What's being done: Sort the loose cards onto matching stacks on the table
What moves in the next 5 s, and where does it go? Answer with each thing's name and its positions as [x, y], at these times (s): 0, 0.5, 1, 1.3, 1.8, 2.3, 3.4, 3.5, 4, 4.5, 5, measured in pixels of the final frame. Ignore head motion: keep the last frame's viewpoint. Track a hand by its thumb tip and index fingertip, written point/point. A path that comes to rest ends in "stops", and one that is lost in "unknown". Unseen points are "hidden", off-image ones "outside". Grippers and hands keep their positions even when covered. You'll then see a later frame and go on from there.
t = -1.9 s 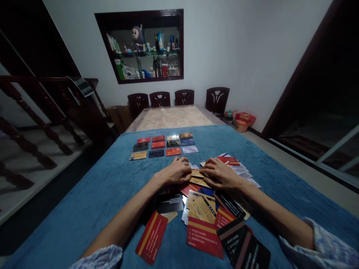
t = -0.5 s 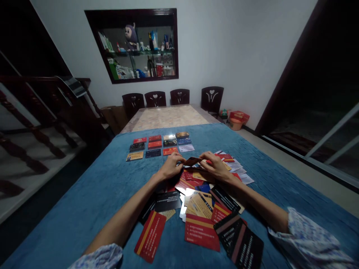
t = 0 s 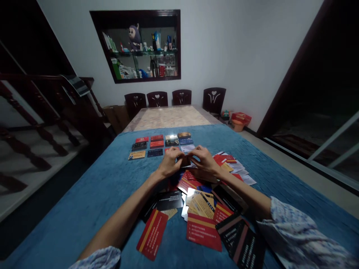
gold card with black stripe: [186, 158] [172, 163] [168, 166] [167, 164] [167, 164] [163, 164] [136, 155] stops
left hand: [181, 158]/[186, 159] [163, 165]/[168, 164] [159, 169]/[163, 165] [159, 171]/[163, 162] [161, 171]/[164, 159] [159, 172]/[161, 159] [130, 162]/[136, 156] [130, 162]/[135, 158] [130, 163]/[135, 160] [129, 164]/[134, 157] [136, 165]/[140, 157]
right hand: [189, 158]/[187, 158] [178, 161]/[176, 163] [176, 161]/[172, 160] [177, 166]/[169, 159] [177, 166]/[169, 157] [174, 167]/[168, 158] [144, 157]/[144, 155] [143, 158]/[144, 155] [144, 158]/[143, 155] [145, 158]/[146, 154] [164, 156]/[162, 153]

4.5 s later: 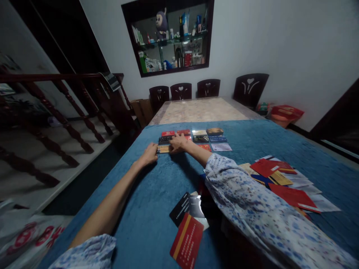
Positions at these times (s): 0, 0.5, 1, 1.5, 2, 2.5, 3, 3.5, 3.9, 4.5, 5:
red card with gold stripe: hidden hidden hidden hidden hidden [219, 167] [218, 167] [217, 166] [215, 164] [216, 159] [221, 157]
left hand: [155, 156]/[160, 149] [162, 158]/[166, 150] [195, 167]/[201, 160] [228, 182]/[232, 180] [219, 176]/[224, 173] [210, 171]/[213, 169] [210, 170]/[212, 169] [208, 164]/[213, 167] [203, 162]/[209, 162] [207, 164]/[212, 163] [212, 161]/[216, 153]
right hand: [171, 152]/[172, 147] [193, 152]/[189, 148] [224, 161]/[219, 157] [240, 169]/[233, 166] [228, 174]/[223, 170] [229, 174]/[224, 168] [227, 173]/[219, 165] [223, 168]/[217, 165] [225, 166]/[225, 169] [227, 157]/[223, 157] [227, 156]/[220, 154]

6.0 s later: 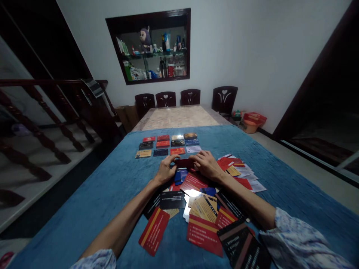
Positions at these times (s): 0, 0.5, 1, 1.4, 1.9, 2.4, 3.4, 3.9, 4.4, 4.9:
red card with gold stripe: [185, 163] [185, 163] [183, 161] [183, 163] [176, 156] [164, 149] [162, 143] stops
left hand: [174, 166]/[180, 159] [175, 167]/[181, 160] [177, 168]/[181, 155] [177, 170]/[181, 157] [169, 164]/[173, 155] [158, 156]/[163, 150] [157, 148]/[160, 146] stops
right hand: [194, 162]/[189, 160] [194, 165]/[186, 158] [190, 167]/[187, 155] [191, 168]/[187, 157] [183, 163]/[181, 155] [172, 155]/[171, 148] [167, 147]/[168, 144] stops

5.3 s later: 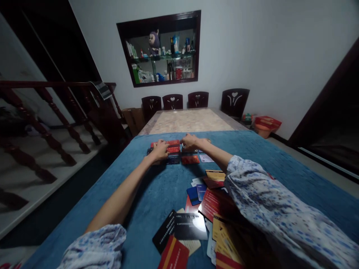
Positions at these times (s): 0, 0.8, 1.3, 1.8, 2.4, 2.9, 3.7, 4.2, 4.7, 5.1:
gold card with black stripe: [216, 176] [216, 176] [216, 176] [214, 175] [216, 175] [214, 171] [213, 166] [213, 164] [211, 166] [208, 167]
left hand: [168, 153]/[170, 149] [195, 164]/[199, 160] [206, 176]/[211, 172] [211, 180]/[213, 175] [211, 176]/[213, 176] [207, 171]/[210, 172] [203, 169]/[208, 170] [198, 168]/[205, 166] [203, 166]/[208, 161] [197, 167]/[202, 166]
right hand: [184, 151]/[182, 147] [216, 162]/[210, 157] [225, 173]/[216, 166] [228, 181]/[217, 174] [227, 178]/[220, 175] [224, 171]/[217, 172] [223, 169]/[217, 169] [220, 163]/[216, 163] [210, 166]/[209, 164] [214, 167]/[209, 165]

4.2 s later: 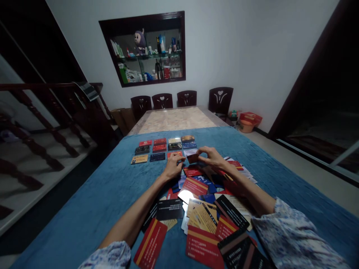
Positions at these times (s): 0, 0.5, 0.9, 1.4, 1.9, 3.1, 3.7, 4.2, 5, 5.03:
gold card with black stripe: [193, 158] [191, 160] [189, 161] [188, 161] [188, 160] [177, 164] [155, 164] [141, 162] [138, 160] [138, 160]
left hand: [181, 163]/[187, 160] [184, 160]/[189, 156] [180, 162]/[184, 161] [178, 164]/[183, 160] [178, 164]/[183, 155] [170, 170]/[174, 161] [149, 170]/[155, 161] [135, 168]/[142, 161] [131, 166]/[138, 162] [132, 166]/[138, 162]
right hand: [199, 157]/[196, 157] [190, 160]/[190, 158] [194, 160]/[190, 159] [195, 161]/[191, 157] [196, 162]/[189, 154] [185, 169]/[182, 158] [165, 168]/[165, 162] [150, 163]/[151, 161] [146, 162]/[147, 159] [146, 162]/[147, 159]

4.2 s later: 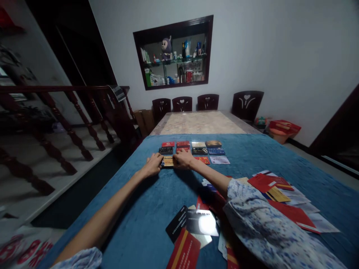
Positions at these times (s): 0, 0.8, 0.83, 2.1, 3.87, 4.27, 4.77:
red card with gold stripe: [228, 182] [228, 182] [228, 182] [228, 182] [229, 180] [228, 179] [226, 171]
left hand: [158, 167]/[165, 161] [155, 164]/[160, 161] [155, 164]/[160, 161] [163, 162]/[167, 159] [220, 183]/[219, 183] [216, 177]/[218, 181] [208, 171]/[214, 174]
right hand: [175, 164]/[175, 162] [170, 163]/[170, 160] [170, 162]/[170, 160] [197, 155]/[197, 157] [234, 183]/[227, 180] [232, 178]/[226, 176] [231, 172]/[228, 173]

